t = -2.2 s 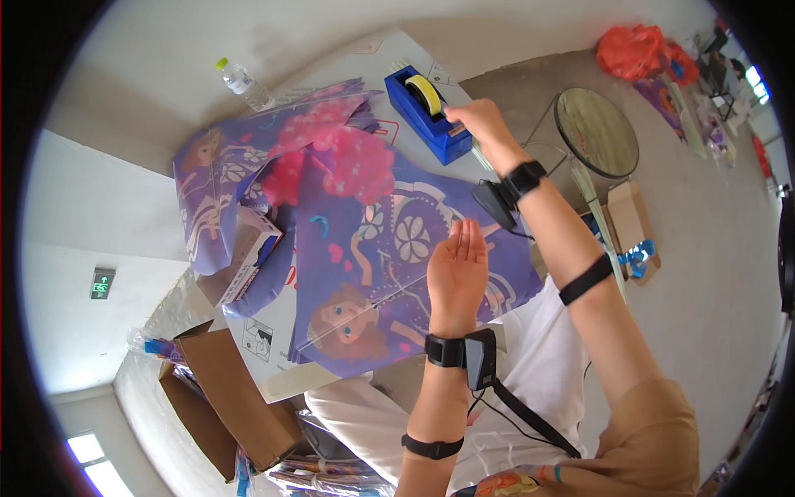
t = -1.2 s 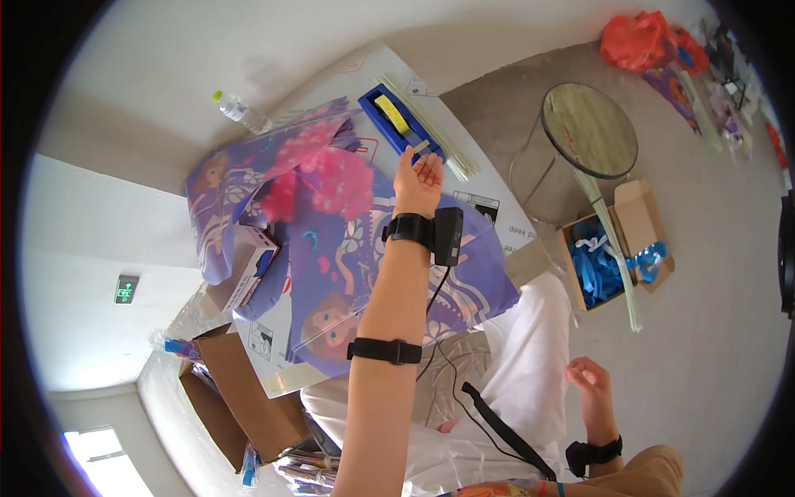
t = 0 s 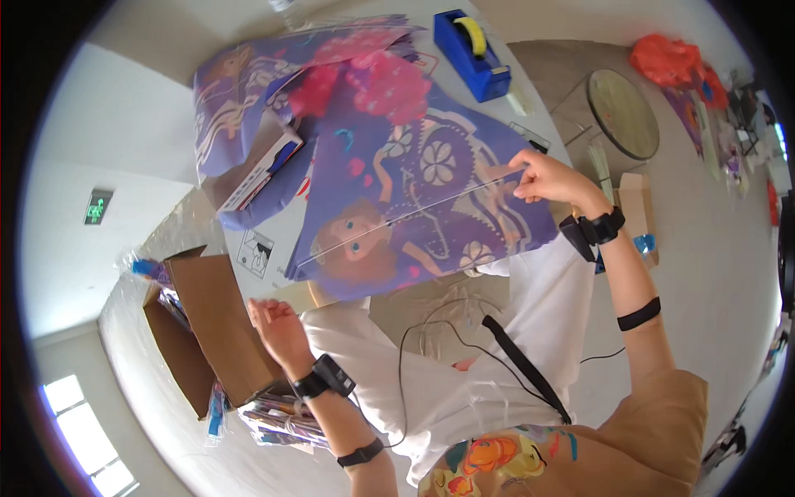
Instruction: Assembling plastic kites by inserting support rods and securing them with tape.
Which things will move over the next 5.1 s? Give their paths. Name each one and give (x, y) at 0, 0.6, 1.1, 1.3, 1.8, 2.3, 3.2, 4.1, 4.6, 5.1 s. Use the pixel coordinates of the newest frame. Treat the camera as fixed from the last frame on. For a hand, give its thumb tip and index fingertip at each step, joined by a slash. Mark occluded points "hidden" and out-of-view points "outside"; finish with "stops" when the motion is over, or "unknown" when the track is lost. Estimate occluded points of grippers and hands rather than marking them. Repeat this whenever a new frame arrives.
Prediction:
purple princess kite sheet: (410, 199) (412, 203) (413, 201) (415, 201) (411, 204) (412, 204) (413, 201) (409, 201) (419, 191) (387, 195)
thin kite support rod: (410, 214) (410, 218) (413, 218) (415, 218) (413, 218) (412, 218) (413, 216) (411, 216) (429, 211) (416, 213)
left hand: (253, 308)/(251, 296) (287, 269)/(287, 270) (289, 271)/(291, 274) (291, 268)/(292, 272) (292, 267)/(292, 270) (294, 266)/(294, 270) (297, 265)/(296, 269) (292, 266)/(294, 270) (304, 270)/(296, 269) (313, 267)/(295, 263)
right hand: (517, 189)/(514, 178) (519, 170)/(519, 169) (516, 175)/(523, 166) (517, 174)/(524, 164) (519, 174)/(526, 163) (519, 172)/(527, 162) (524, 169)/(531, 160) (544, 158)/(530, 153) (335, 244)/(319, 236) (301, 259)/(298, 255)

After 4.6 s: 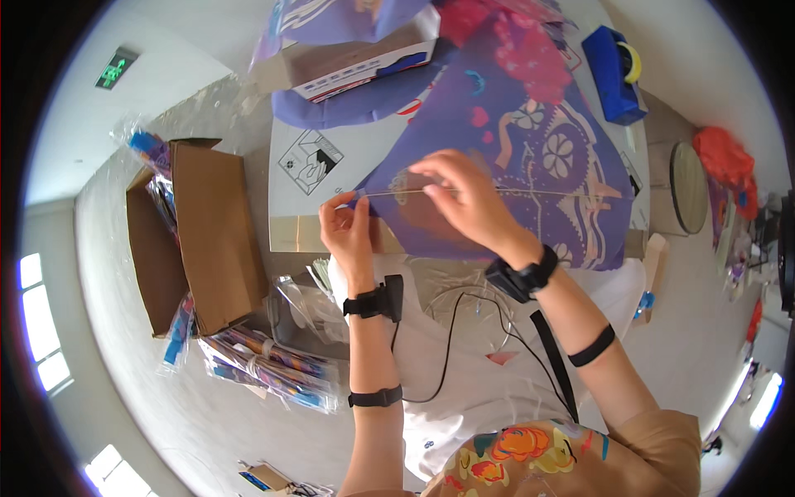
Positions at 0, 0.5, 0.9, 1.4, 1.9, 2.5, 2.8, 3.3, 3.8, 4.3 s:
purple princess kite sheet: (509, 168) (486, 161) (478, 160) (476, 159) (484, 158) (487, 165) (490, 163) (497, 149) (498, 147) (497, 154)
thin kite support rod: (509, 191) (514, 194) (521, 200) (517, 199) (524, 198) (492, 185) (485, 190) (468, 190) (439, 191) (430, 196)
left hand: (364, 200)/(354, 196) (383, 201)/(363, 187) (387, 197)/(356, 176) (380, 188)/(376, 180) (382, 179)/(386, 190) (368, 180)/(373, 190) (396, 205)/(387, 202) (419, 213)/(410, 198) (412, 197)/(406, 195) (416, 202)/(405, 191)
right hand: (441, 185)/(429, 169) (374, 186)/(373, 180) (380, 180)/(384, 177) (392, 183)/(392, 180) (402, 188)/(404, 184) (525, 183)/(530, 180) (501, 197)/(501, 190) (471, 192)/(472, 190) (435, 183)/(430, 183) (412, 176)/(396, 184)

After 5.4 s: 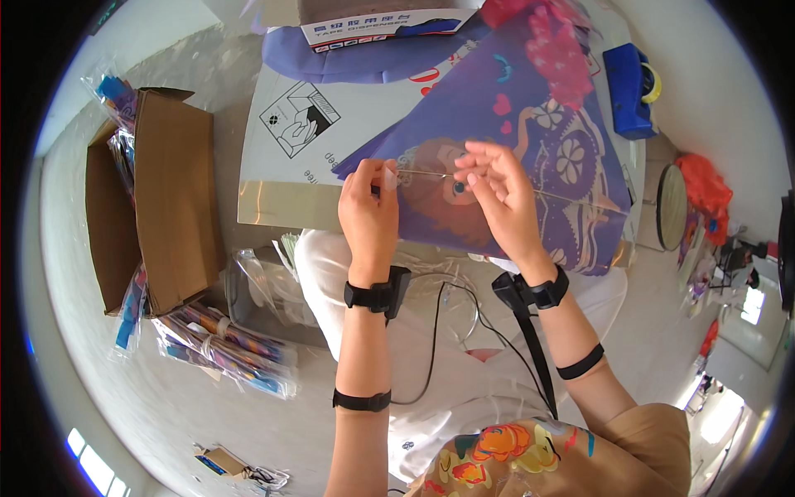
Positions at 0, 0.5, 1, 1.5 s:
purple princess kite sheet: (528, 162) (524, 171) (519, 172) (516, 174)
thin kite support rod: (537, 191) (516, 186) (509, 186) (509, 185)
right hand: (474, 173)/(469, 147) (458, 177)/(459, 157) (436, 180)/(441, 160) (425, 172)/(428, 155)

